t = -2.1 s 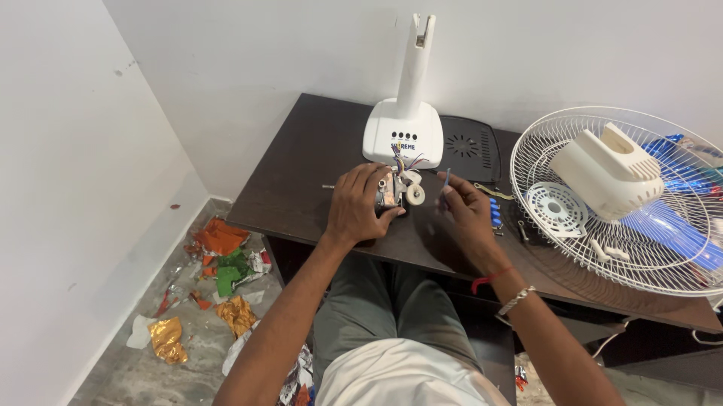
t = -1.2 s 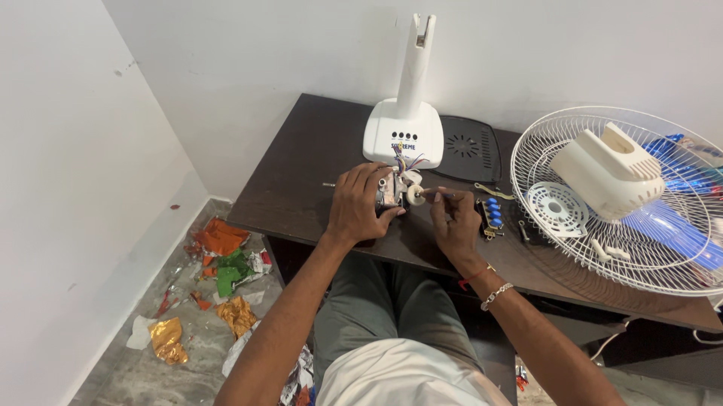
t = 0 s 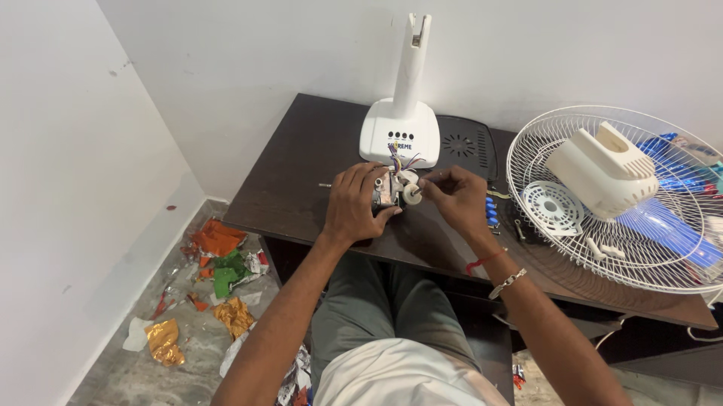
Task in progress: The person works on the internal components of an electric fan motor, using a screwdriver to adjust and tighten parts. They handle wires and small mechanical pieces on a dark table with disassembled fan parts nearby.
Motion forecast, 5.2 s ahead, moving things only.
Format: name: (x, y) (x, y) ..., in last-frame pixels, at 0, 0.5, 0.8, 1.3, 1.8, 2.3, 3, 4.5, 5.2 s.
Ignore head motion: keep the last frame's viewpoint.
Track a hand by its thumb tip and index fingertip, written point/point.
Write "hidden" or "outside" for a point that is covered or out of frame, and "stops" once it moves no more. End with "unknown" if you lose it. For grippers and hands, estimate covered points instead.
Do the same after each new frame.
right hand: (422, 182)/(425, 179) (436, 197)/(440, 192) (444, 194)/(432, 187) (423, 193)/(422, 189) (431, 194)/(428, 187) (432, 191)/(424, 190) (426, 194)/(417, 188) (423, 183)/(416, 182) (436, 186)/(433, 177)

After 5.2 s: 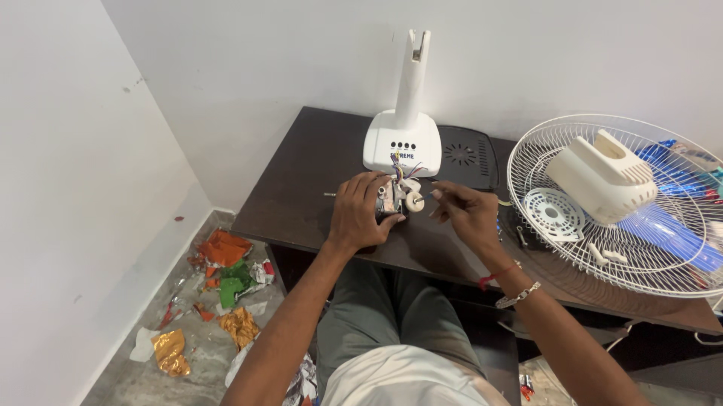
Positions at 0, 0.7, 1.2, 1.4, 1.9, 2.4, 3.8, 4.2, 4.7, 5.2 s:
small blue screwdriver: (441, 200) (436, 187) (441, 189) (440, 190) (439, 191) (443, 193) (433, 196) (430, 197) (433, 198) (427, 194)
right hand: (436, 193)/(434, 184) (439, 180)/(437, 171) (447, 185)/(446, 185) (442, 188)/(443, 188) (433, 186)/(440, 186) (440, 184)/(447, 191) (440, 197)/(439, 195) (446, 200)/(439, 195) (430, 203)/(436, 201) (436, 192)/(445, 190)

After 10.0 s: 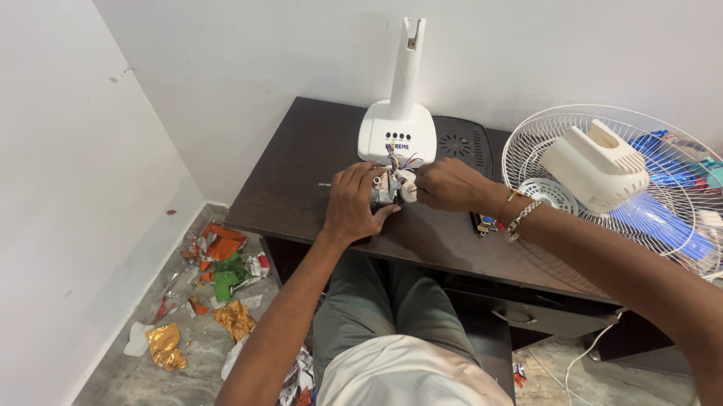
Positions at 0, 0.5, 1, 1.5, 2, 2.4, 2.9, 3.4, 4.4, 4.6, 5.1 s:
small blue screwdriver: (419, 188) (425, 189) (431, 190) (445, 211) hidden hidden hidden hidden (450, 222) stops
right hand: (420, 195)/(430, 192) (417, 195)/(430, 193) (432, 193)/(443, 193) (448, 212)/(449, 211) (413, 213)/(408, 177) (410, 206)/(415, 187) (409, 206)/(417, 191) (408, 209)/(419, 194) (410, 183)/(419, 178) (413, 181)/(420, 178) (414, 202)/(410, 177)

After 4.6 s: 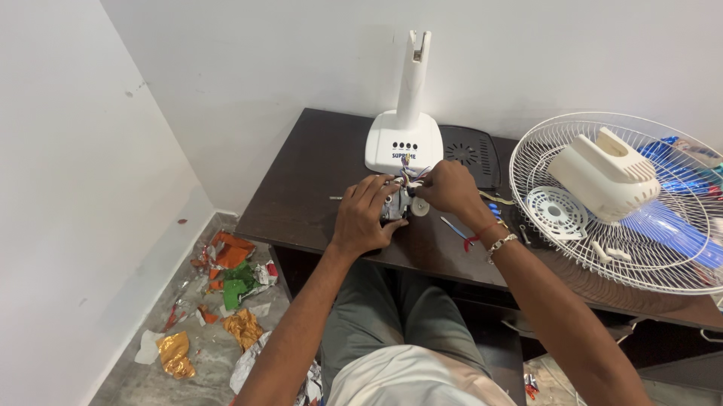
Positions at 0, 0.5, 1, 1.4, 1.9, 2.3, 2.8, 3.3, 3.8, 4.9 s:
fan motor with white gearbox and wires: (391, 202) (391, 201) (390, 202) (390, 203) (390, 200) (388, 198) (388, 198) (380, 196) stops
left hand: (405, 226)/(397, 186) (404, 225)/(395, 186) (404, 227)/(396, 187) (403, 226)/(395, 186) (403, 224)/(393, 185) (401, 221)/(389, 183) (402, 223)/(391, 184) (394, 219)/(375, 182) (391, 228)/(373, 170) (411, 211)/(375, 176)
right hand: (418, 191)/(425, 187) (420, 211)/(415, 187) (417, 213)/(422, 195) (415, 213)/(414, 195) (418, 222)/(414, 194) (413, 225)/(421, 184) (416, 217)/(427, 199) (412, 224)/(423, 178) (406, 221)/(409, 186) (451, 228)/(459, 225)

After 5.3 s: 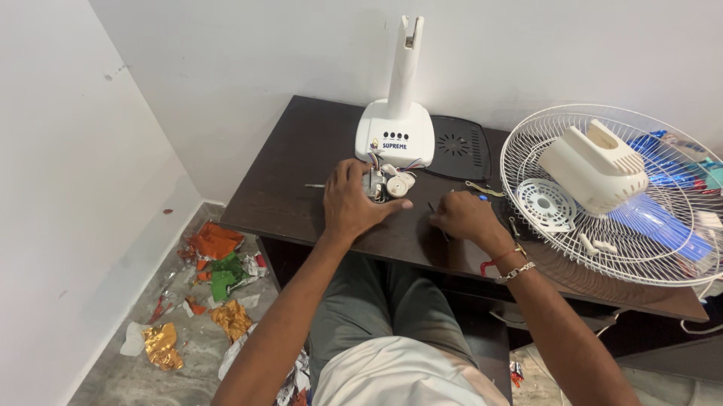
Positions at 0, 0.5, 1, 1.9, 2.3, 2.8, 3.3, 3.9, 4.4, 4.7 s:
small blue screwdriver: (437, 214) (419, 184) (415, 166) (416, 170) (416, 167) (421, 174) (435, 193) (449, 212) (463, 253) hidden
right hand: (434, 219)/(445, 216) (421, 189)/(422, 182) (409, 176)/(416, 166) (405, 174)/(416, 169) (403, 176)/(413, 168) (409, 173)/(415, 167) (449, 202)/(444, 191) (432, 214)/(441, 193) (406, 199)/(409, 182) (400, 208)/(410, 174)

